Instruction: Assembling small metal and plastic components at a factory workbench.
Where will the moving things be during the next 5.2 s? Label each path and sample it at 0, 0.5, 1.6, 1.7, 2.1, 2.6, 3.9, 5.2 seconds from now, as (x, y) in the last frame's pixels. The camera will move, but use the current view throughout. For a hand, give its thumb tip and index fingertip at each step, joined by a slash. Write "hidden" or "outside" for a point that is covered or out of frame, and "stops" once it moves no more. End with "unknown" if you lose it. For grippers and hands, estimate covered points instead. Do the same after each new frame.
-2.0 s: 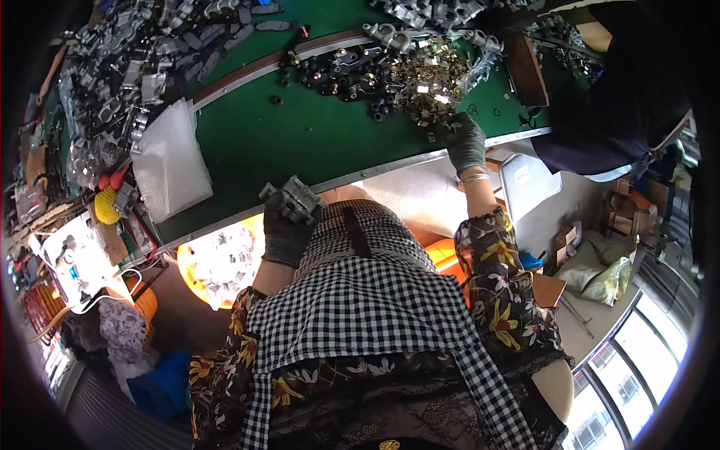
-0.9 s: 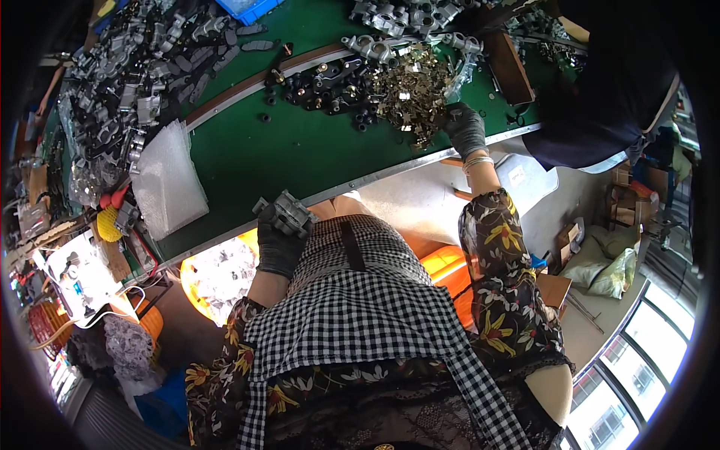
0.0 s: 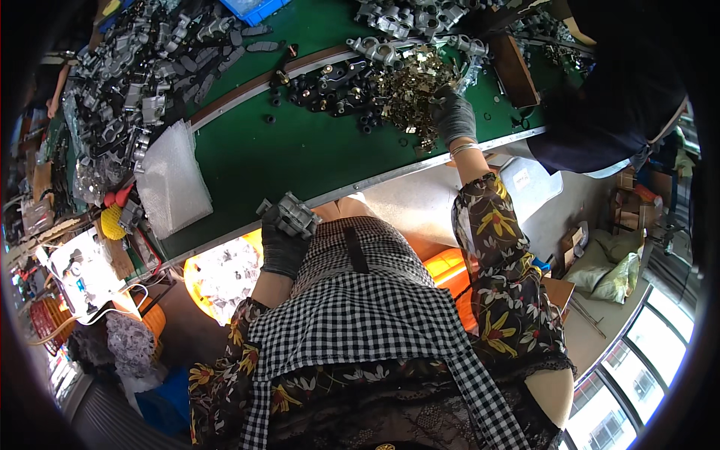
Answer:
steel rod tool with round head: hidden hidden (471, 96) (481, 135) (326, 190) (319, 191) (314, 189) (342, 190)
left hand: (272, 204)/(290, 201) (274, 206)/(289, 199) (275, 200)/(284, 212) (273, 196)/(284, 212) (285, 198)/(301, 203) (279, 202)/(300, 201) (318, 215)/(301, 207) (310, 211)/(297, 207)
right hand: (433, 105)/(437, 95) (426, 114)/(419, 98) (448, 90)/(453, 89) (448, 95)/(452, 95) (309, 208)/(315, 196) (296, 206)/(300, 199) (302, 209)/(303, 195) (298, 204)/(299, 193)

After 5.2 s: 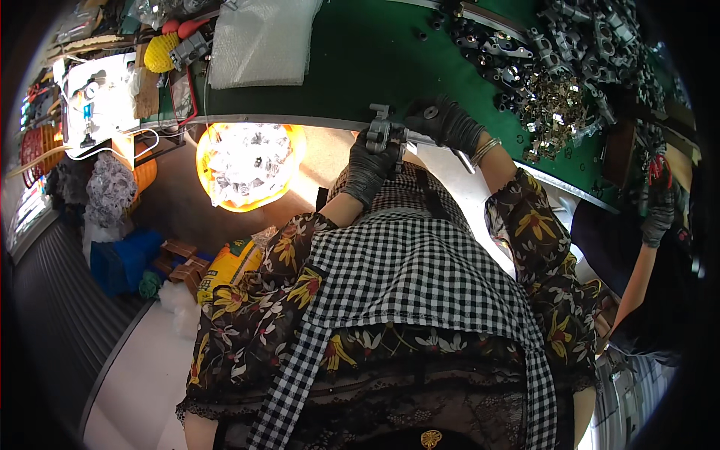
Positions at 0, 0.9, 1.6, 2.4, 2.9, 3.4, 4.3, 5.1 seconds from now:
grey cast metal caliper housing: (380, 129) (377, 129) (376, 129) (384, 133) (387, 140) (388, 139) (386, 133) (388, 142)
steel rod tool with round head: (450, 143) hidden hidden (414, 130) hidden hidden (391, 108) hidden
left hand: (402, 142)/(387, 130) (395, 141)/(388, 130) (393, 137)/(384, 126) (371, 115)/(384, 119) (373, 119)/(386, 121) (369, 125)/(392, 127) (380, 135)/(392, 125) (401, 151)/(386, 134)
right hand: (401, 129)/(403, 118) (396, 126)/(401, 120) (390, 120)/(395, 113) (445, 92)/(428, 113) (403, 85)/(396, 106) (403, 82)/(399, 109) (401, 65)/(392, 86) (383, 90)/(383, 107)

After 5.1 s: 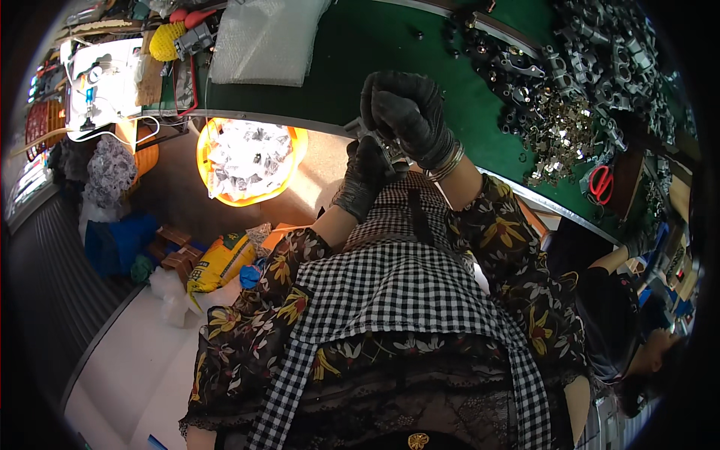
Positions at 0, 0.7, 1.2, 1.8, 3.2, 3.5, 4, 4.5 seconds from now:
grey cast metal caliper housing: (386, 151) (385, 151) (381, 145) outside hidden hidden hidden hidden
grey cast metal caliper housing: (559, 69) (559, 69) (559, 69) (559, 69) (551, 77) (496, 59) (373, 112) (377, 116)
steel rod tool with round head: hidden hidden hidden (496, 125) (516, 215) (525, 218) (528, 212) (521, 210)
left hand: (397, 161)/(385, 142) (388, 138)/(391, 133) (368, 133)/(380, 132) outside (537, 47)/(529, 45) (453, 40)/(452, 28) (359, 91)/(354, 86) (370, 97)/(371, 95)
right hand: (379, 101)/(378, 117) (396, 126)/(393, 140) (412, 115)/(406, 113) (484, 98)/(484, 106) (551, 202)/(539, 205) (540, 173)/(538, 177) (537, 164)/(535, 177) (546, 161)/(542, 165)

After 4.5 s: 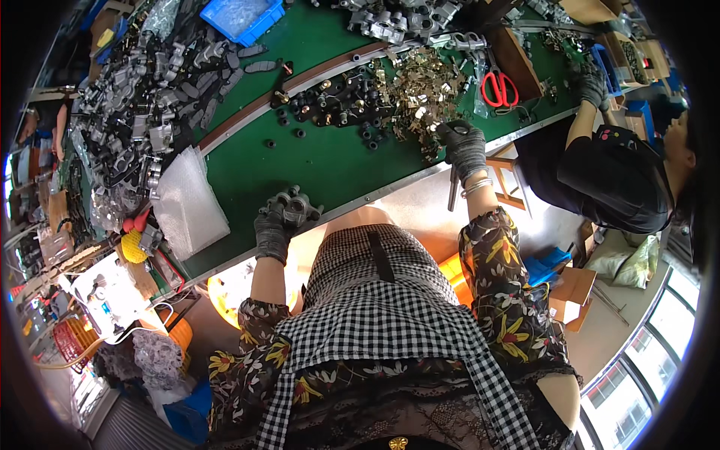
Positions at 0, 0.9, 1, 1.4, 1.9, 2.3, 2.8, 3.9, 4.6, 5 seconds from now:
grey cast metal caliper housing: (296, 209) (309, 200) (305, 198) (299, 193) (297, 208) (313, 218) (300, 205) (305, 212) (312, 234) (315, 233)
steel rod tool with round head: (454, 180) (384, 222) (377, 225) (367, 221) (347, 186) (344, 185) (365, 213) (361, 221) (346, 213) (349, 217)
small brass spring clip: (433, 127) (324, 185) (318, 186) (311, 183) (307, 206) (303, 197) (311, 178) (311, 194) (315, 219) (319, 219)
left hand: (283, 199)/(285, 195) (317, 193)/(308, 180) (314, 191)/(304, 179) (302, 191)/(293, 179) (261, 209)/(295, 183) (300, 206)/(325, 201) (293, 209)/(299, 188) (306, 215)/(304, 207) (300, 232)/(305, 228) (306, 220)/(309, 222)
right hand: (438, 126)/(442, 130) (339, 186)/(343, 187) (333, 188)/(338, 189) (324, 192)/(330, 191) (323, 196)/(324, 185) (316, 194)/(318, 186) (330, 179)/(331, 173) (326, 192)/(330, 193) (329, 220)/(336, 216) (330, 221)/(340, 216)

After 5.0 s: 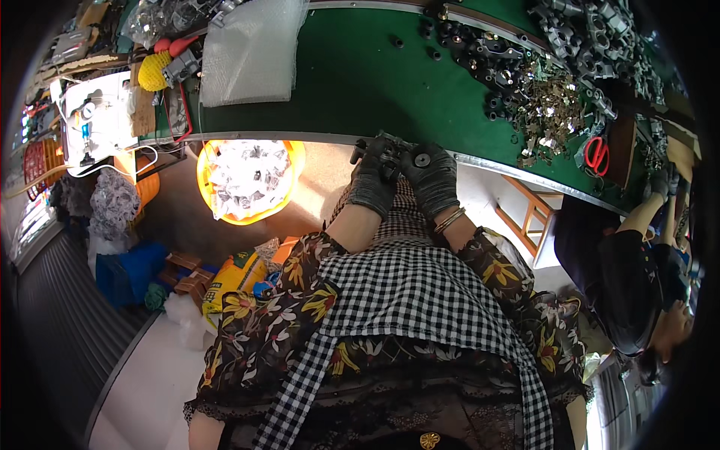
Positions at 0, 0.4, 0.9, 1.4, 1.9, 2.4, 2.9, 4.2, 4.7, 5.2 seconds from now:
grey cast metal caliper housing: (386, 156) (388, 160) (387, 158) (389, 159) (388, 162) (370, 158) (368, 132) (401, 103) (394, 91) (389, 95)
steel rod tool with round head: (422, 162) (419, 164) (422, 163) (424, 162) (423, 170) (416, 169) (419, 143) (445, 108) (438, 97) (431, 99)
left hand: (379, 138)/(377, 141) (386, 143)/(383, 143) (386, 142)/(382, 145) (386, 141)/(385, 143) (385, 141)/(388, 146) (375, 162)/(383, 150) (357, 132)/(378, 126) (425, 145)/(411, 101) (413, 125)/(401, 95) (401, 116)/(397, 96)
right hand: (402, 154)/(412, 155) (402, 159)/(414, 156) (401, 155)/(419, 150) (413, 166)/(415, 151) (412, 165)/(408, 157) (397, 174)/(398, 161) (394, 146)/(388, 126) (417, 118)/(430, 105) (415, 105)/(424, 85) (407, 106)/(420, 96)

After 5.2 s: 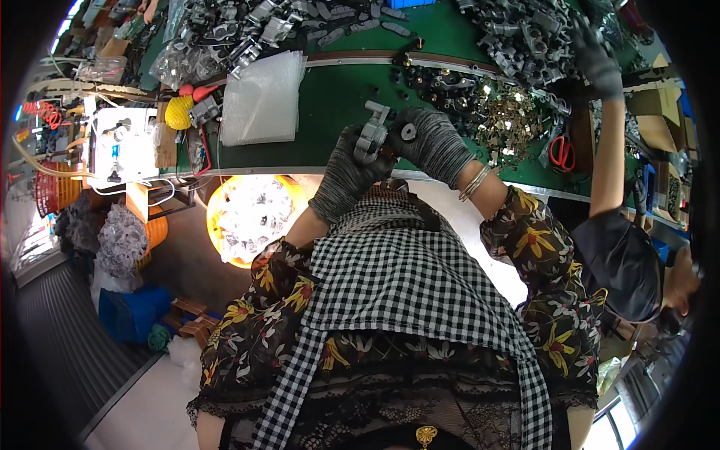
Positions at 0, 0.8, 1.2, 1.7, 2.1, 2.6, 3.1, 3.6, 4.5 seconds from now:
grey cast metal caliper housing: (372, 133) (362, 173) (373, 188) (377, 182) (374, 182) (373, 183) (411, 14) outside hidden
steel rod tool with round head: (408, 133) (386, 138) (373, 146) (359, 154) (363, 144) (418, 146) (456, 149) (447, 146) (471, 173)
small brass spring clip: hidden hidden hidden (379, 177) (375, 175) (392, 90) (408, 3) hidden hidden
left hand: (383, 149)/(380, 134) (368, 176)/(358, 168) (382, 195)/(359, 174) (370, 177)/(362, 169) (370, 180)/(365, 173) (346, 179)/(367, 171) outside outside outside
right hand: (388, 141)/(399, 132) (408, 101)/(401, 108) (360, 146)/(363, 156) (381, 141)/(375, 151) (391, 117)/(391, 143) (389, 133)/(388, 147) (441, 135)/(442, 142) (430, 123)/(433, 132) (493, 141)/(487, 149)

